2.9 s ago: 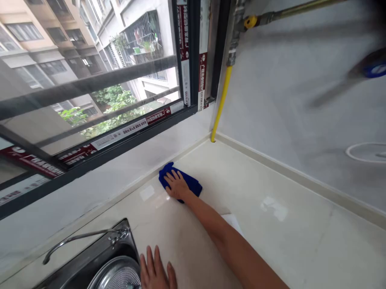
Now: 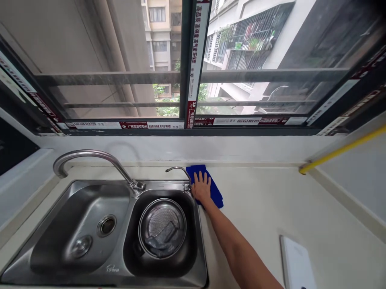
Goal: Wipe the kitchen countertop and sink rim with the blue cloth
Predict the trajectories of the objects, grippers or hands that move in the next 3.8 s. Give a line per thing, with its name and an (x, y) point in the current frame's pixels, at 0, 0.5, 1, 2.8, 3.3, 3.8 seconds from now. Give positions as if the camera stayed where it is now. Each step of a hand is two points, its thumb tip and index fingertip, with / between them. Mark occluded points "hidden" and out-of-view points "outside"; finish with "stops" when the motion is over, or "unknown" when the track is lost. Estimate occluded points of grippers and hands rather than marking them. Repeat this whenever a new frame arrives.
blue cloth: (204, 185) (205, 188) (207, 205) (216, 184) (230, 197) (225, 239)
right hand: (194, 184)/(196, 173) (194, 190)/(196, 178) (193, 212)/(193, 198) (208, 181)/(208, 171) (221, 193)/(223, 183) (211, 231)/(214, 215)

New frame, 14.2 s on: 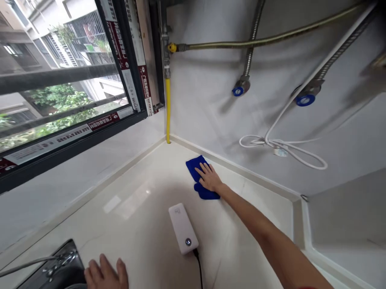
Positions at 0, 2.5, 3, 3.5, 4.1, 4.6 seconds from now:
blue cloth: (203, 177) (187, 155) (178, 154) (157, 167) (124, 216) (125, 273)
right hand: (198, 180)/(195, 169) (179, 156)/(183, 149) (170, 155)/(175, 148) (145, 170)/(150, 162) (112, 230)/(112, 213) outside/(110, 269)

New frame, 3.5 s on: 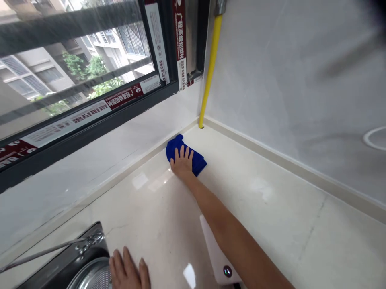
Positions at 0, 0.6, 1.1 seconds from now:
blue cloth: (185, 157) (147, 209) (147, 278)
left hand: (141, 264)/(125, 249) (137, 265)/(124, 251) outside
right hand: (171, 159)/(177, 149) (135, 223)/(135, 203) outside/(133, 267)

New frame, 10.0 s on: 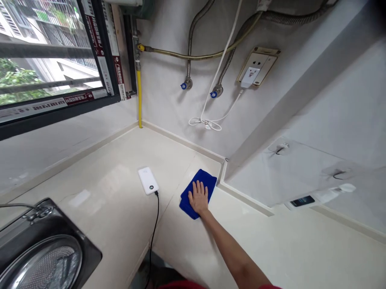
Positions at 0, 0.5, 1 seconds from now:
blue cloth: (198, 193) (187, 201) (175, 213)
right hand: (190, 192)/(194, 183) (177, 200)/(183, 188) (163, 215)/(169, 201)

